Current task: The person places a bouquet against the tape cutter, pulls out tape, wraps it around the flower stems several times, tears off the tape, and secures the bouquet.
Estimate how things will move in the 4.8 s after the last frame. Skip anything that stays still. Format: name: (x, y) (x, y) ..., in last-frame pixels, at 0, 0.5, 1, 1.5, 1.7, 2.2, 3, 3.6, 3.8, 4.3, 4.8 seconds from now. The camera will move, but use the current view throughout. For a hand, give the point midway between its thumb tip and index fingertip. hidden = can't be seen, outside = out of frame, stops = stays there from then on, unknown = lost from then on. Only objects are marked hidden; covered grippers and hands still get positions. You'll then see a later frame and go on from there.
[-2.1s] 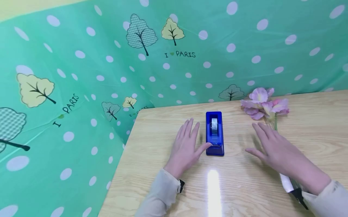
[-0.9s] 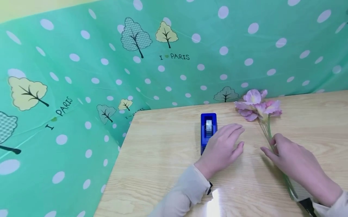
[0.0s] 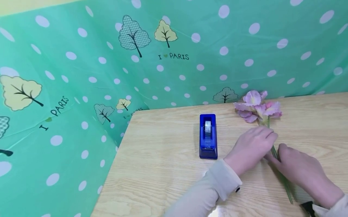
bouquet of pink-purple flowers with green stems: (261, 113) (261, 113) (261, 113) (261, 113) (258, 111) (257, 110) (251, 108) (246, 100) (241, 100) (205, 106) (182, 111)
left hand: (270, 138) (274, 143) (272, 149) (272, 146) (271, 142) (271, 139) (264, 132) (260, 127) (256, 129) (226, 126) (205, 128)
right hand: (274, 159) (276, 155) (275, 155) (275, 156) (276, 157) (276, 158) (274, 158) (270, 155) (266, 156) (241, 154) (226, 153)

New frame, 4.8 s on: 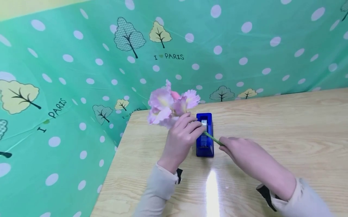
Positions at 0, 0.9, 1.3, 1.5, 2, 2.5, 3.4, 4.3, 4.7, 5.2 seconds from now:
bouquet of pink-purple flowers with green stems: (177, 111) (164, 137) (166, 139) (167, 140) (168, 141) (167, 142) (168, 144) stops
left hand: (200, 127) (186, 145) (191, 151) (193, 151) (194, 152) (190, 150) (192, 152) stops
right hand: (221, 151) (218, 154) (222, 156) (223, 157) (227, 158) (217, 143) (202, 143) stops

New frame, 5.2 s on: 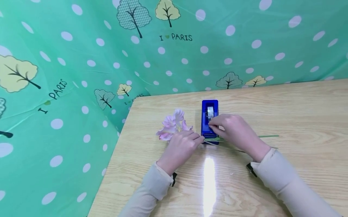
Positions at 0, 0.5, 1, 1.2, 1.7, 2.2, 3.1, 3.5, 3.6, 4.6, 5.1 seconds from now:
right hand: (209, 127) (209, 128) (207, 132) (206, 132) (208, 138) (204, 142) (204, 150) (208, 138) stops

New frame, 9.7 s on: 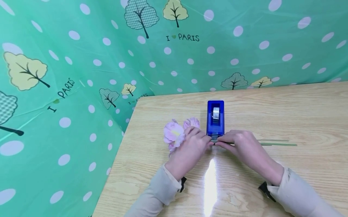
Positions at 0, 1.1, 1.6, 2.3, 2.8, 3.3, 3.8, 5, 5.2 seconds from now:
bouquet of pink-purple flowers with green stems: (182, 133) (181, 134) (181, 136) (179, 136) (179, 137) (180, 138) (178, 140) (181, 135) (180, 135)

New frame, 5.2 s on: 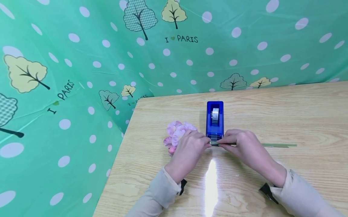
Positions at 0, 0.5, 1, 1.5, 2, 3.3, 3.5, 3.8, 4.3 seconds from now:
bouquet of pink-purple flowers with green stems: (179, 136) (178, 136) (178, 135) (177, 135) (179, 137) (176, 140) (176, 139) (176, 140) (175, 143)

